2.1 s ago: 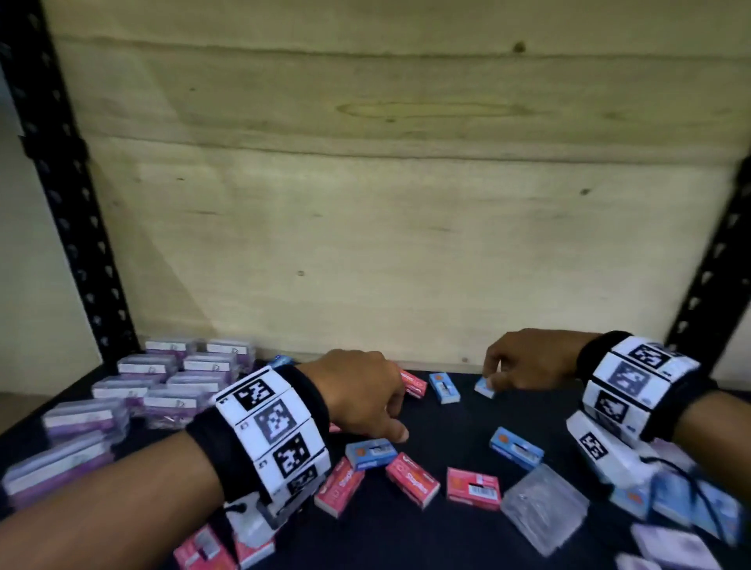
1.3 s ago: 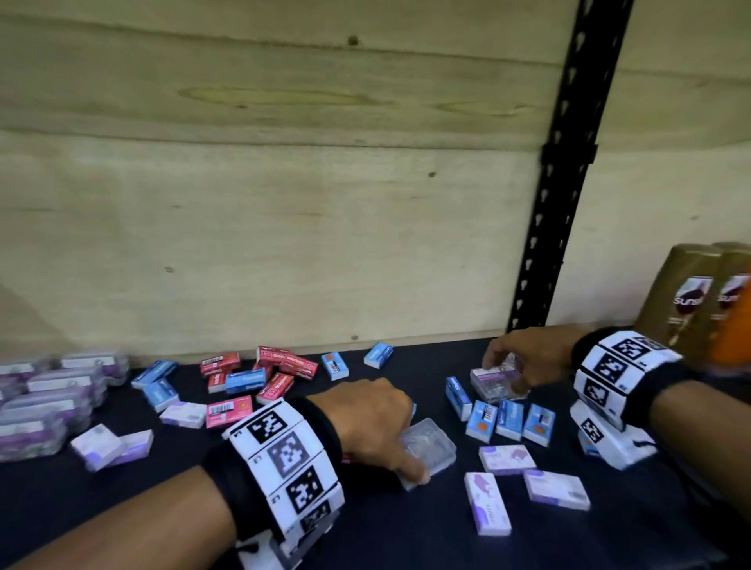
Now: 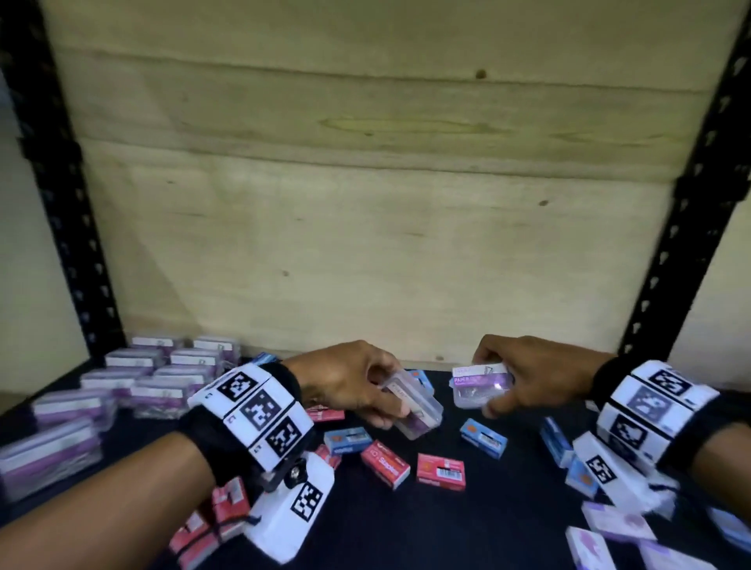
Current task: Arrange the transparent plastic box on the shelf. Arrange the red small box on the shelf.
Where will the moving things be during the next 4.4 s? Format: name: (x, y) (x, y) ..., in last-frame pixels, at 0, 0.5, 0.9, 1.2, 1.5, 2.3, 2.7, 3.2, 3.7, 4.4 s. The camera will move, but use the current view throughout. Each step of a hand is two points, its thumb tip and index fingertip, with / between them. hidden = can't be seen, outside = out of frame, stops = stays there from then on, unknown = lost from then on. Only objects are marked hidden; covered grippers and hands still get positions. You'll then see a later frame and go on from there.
clear plastic paper clip box: (412, 403) (165, 420) (46, 505) (43, 505) (41, 505) (41, 505) (19, 507) outside outside outside
clear plastic paper clip box: (481, 384) (271, 390) (112, 457) (98, 459) (98, 457) (90, 432) (90, 434) (81, 435) (97, 444) (97, 444)
clear plastic paper clip box: hidden hidden hidden hidden hidden hidden hidden hidden (574, 397) (629, 402)
clear plastic paper clip box: (49, 458) (49, 458) (49, 458) (49, 458) (49, 458) (42, 442) (19, 437) stops
left hand: (406, 410)/(403, 392) (152, 431)/(151, 407) (8, 533)/(23, 496) outside/(24, 490) (34, 445)/(24, 436) (28, 436)/(39, 410) (16, 513)/(29, 481) outside (173, 429)/(179, 408) (542, 460)/(533, 436)
right hand: (482, 418)/(479, 371) (307, 410)/(296, 363) (162, 450)/(161, 421) (146, 455)/(150, 424) (147, 455)/(154, 425) (143, 428)/(144, 406) (141, 428)/(144, 405) (122, 431)/(132, 409) (278, 403)/(288, 384) (618, 401)/(626, 393)

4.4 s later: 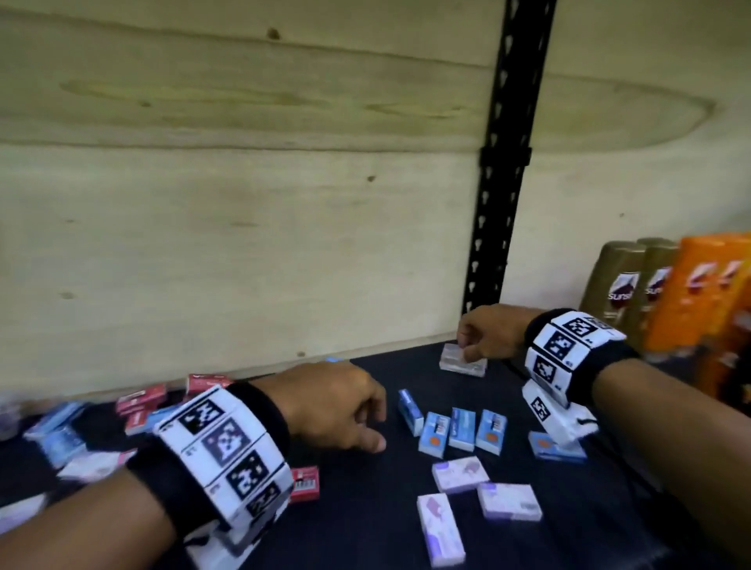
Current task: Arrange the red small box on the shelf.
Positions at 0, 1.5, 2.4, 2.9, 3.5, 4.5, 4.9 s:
clear plastic paper clip box: (462, 360) (41, 467) outside outside hidden hidden hidden
small white and purple box: outside outside outside outside outside (363, 373) (414, 361)
small white and purple box: (16, 522) (16, 522) (16, 522) (16, 522) (20, 519) (406, 352) (446, 353)
left hand: (389, 441)/(384, 417) (45, 472)/(61, 426) outside outside outside (369, 389)/(332, 369) (424, 369)/(390, 359)
right hand: (459, 359)/(465, 350) (192, 433)/(206, 420) (89, 551)/(101, 467) (70, 517)/(92, 458) (24, 539)/(47, 493) (419, 361)/(423, 346) (463, 365)/(465, 351)

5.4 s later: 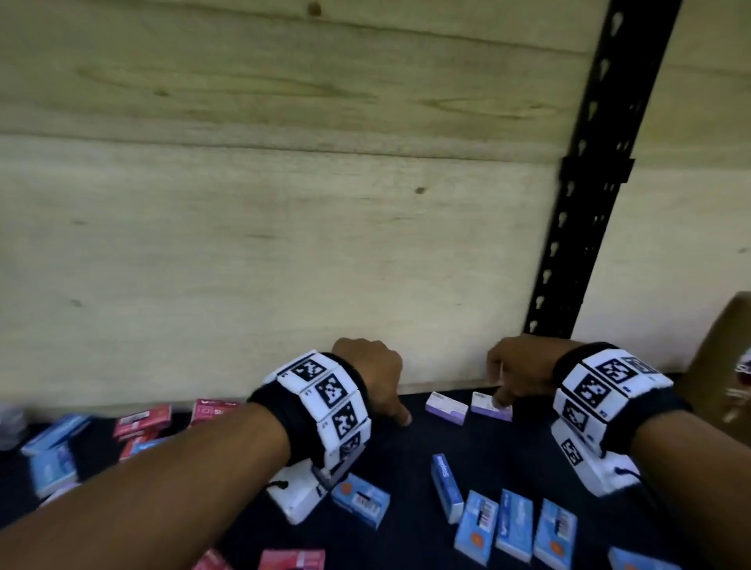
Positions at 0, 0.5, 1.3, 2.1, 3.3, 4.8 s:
small white and purple box: (77, 507) (77, 507) (69, 503) (435, 395) (444, 404) (444, 404)
small blue staple box: (53, 470) (53, 470) (53, 470) hidden (55, 472) (352, 408)
small blue staple box: (160, 453) (160, 453) (160, 453) (160, 453) (153, 458) (397, 403)
left hand: (412, 421)/(370, 395) (116, 444)/(104, 418) outside (144, 492)/(151, 480) (10, 494)/(83, 450) (345, 421)/(328, 397)
right hand: (490, 405)/(493, 384) (284, 411)/(290, 389) (78, 520)/(116, 476) (442, 406)/(450, 389) (164, 452)/(172, 440) (406, 395)/(411, 392)

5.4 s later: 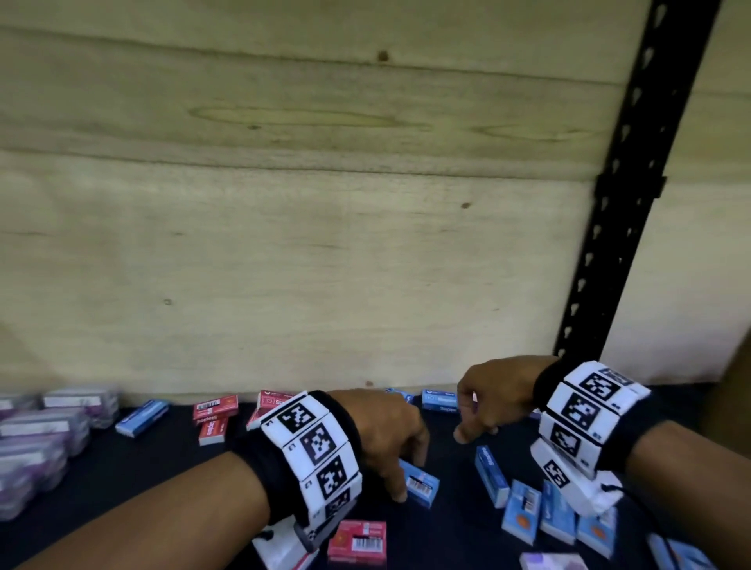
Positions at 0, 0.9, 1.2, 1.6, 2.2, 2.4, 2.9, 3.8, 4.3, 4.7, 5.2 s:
small blue staple box: (417, 483) (387, 436) (387, 436) (387, 436) (387, 436) (387, 436) (387, 436) (387, 436) hidden hidden hidden
small blue staple box: (142, 417) (142, 417) (142, 417) (142, 417) (140, 418) (143, 424) (294, 397) (434, 455) hidden hidden hidden
small blue staple box: (492, 475) (465, 432) (441, 425) hidden hidden hidden hidden hidden hidden hidden hidden
left hand: (407, 493)/(419, 460) (358, 424)/(347, 405) (220, 405)/(210, 389) (101, 422)/(91, 409) (41, 430)/(40, 413) (51, 453)/(52, 438) (151, 473)/(163, 447) (176, 470)/(181, 441) (180, 443)/(172, 428) (207, 428)/(200, 408) (214, 425)/(224, 404)
right hand: (452, 439)/(474, 429) (434, 421)/(437, 409) (394, 396)/(395, 398) (219, 394)/(217, 380) (163, 420)/(140, 400) (162, 423)/(150, 405) (299, 409)/(309, 382) (426, 458)/(436, 434) (295, 418)/(300, 392) (267, 418)/(276, 395) (263, 429)/(267, 406)

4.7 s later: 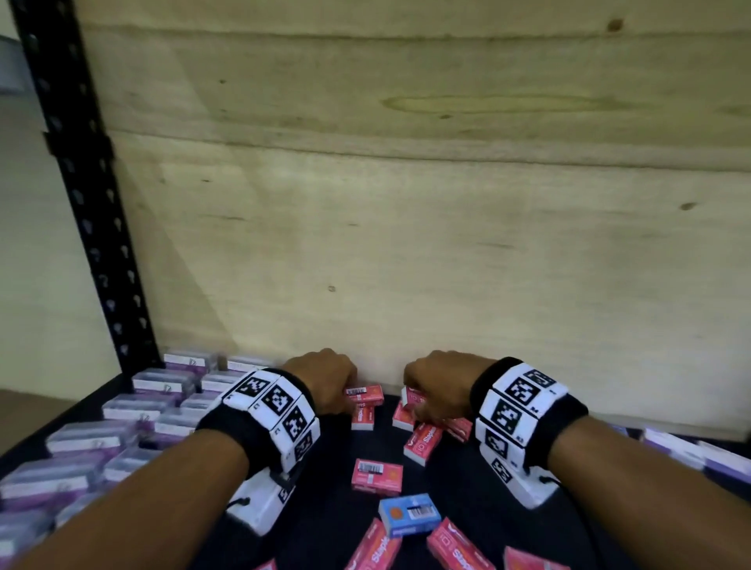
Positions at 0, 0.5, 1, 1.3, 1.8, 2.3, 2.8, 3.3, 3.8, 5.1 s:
small red staple box: (365, 395) (375, 403) (367, 430) (356, 403) (348, 392) (359, 398) (351, 387) (343, 390) (352, 394) (354, 391)
small red staple box: (412, 397) (414, 409) (418, 429) (407, 398) (394, 399) (399, 399) (395, 400) (395, 402) (393, 398) (387, 398)
small red staple box: (363, 417) (363, 417) (359, 451) (360, 443) (360, 443) (360, 443) (360, 443) (360, 443) (360, 443) (363, 436)
small red staple box: (404, 417) (404, 417) (403, 442) stops
small red staple box: (424, 442) (426, 451) (431, 473) stops
left hand: (357, 414)/(348, 392) (366, 413)/(370, 393) (357, 441)/(356, 419) (351, 389)/(338, 401) (344, 378)/(337, 382) (353, 400)/(362, 384) (347, 392)/(365, 374) (332, 385)/(333, 370) (345, 391)/(349, 378) (388, 455)/(350, 444)
right hand: (414, 416)/(419, 392) (413, 426)/(411, 402) (418, 445)/(418, 423) (405, 418)/(412, 392) (405, 403)/(411, 395) (413, 411)/(419, 398) (412, 406)/(417, 396) (411, 403)/(418, 394) (405, 403)/(417, 392) (416, 454)/(401, 429)

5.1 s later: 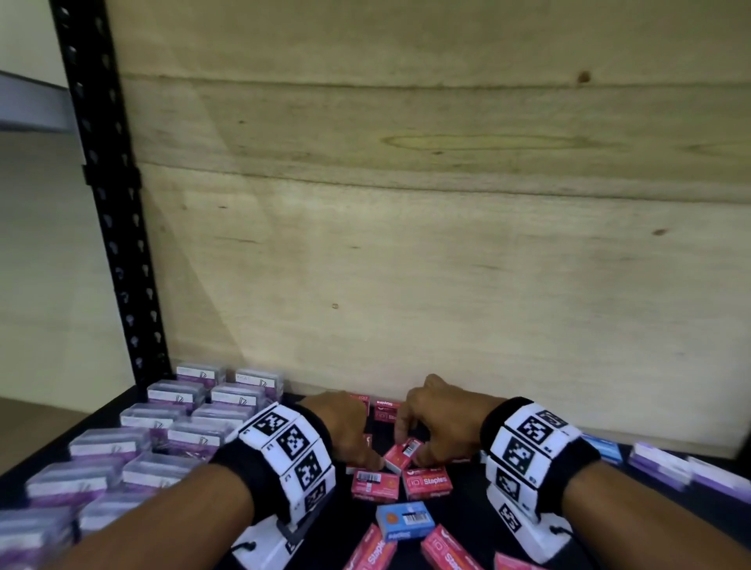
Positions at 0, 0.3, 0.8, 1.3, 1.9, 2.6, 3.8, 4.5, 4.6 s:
small red staple box: (363, 447) (346, 440) (334, 436) (337, 444) (345, 423) hidden (347, 424) hidden hidden
small red staple box: (402, 455) (401, 453) (388, 438) (389, 436) (387, 429) stops
small red staple box: (447, 454) (447, 454) (447, 454) (447, 454) (447, 454) (445, 450) (416, 447) (393, 455) (392, 454)
small red staple box: (375, 485) (375, 485) (375, 485) (375, 485) (375, 485) (378, 486) (342, 455) (330, 449) (326, 451)
left hand: (385, 464)/(350, 453) (341, 453)/(332, 440) (332, 431)/(337, 425) (334, 432)/(355, 436) (338, 420)/(339, 411) (372, 507)/(371, 473) (331, 453)/(339, 440) (320, 450)/(352, 434) (317, 449)/(354, 434)
right hand: (413, 465)/(398, 441) (409, 462)/(391, 435) (390, 431)/(392, 433) (394, 432)/(394, 431) (397, 429)/(411, 425) (455, 466)/(440, 434) (412, 457)/(414, 439) (393, 460)/(394, 447) (393, 459)/(394, 447)

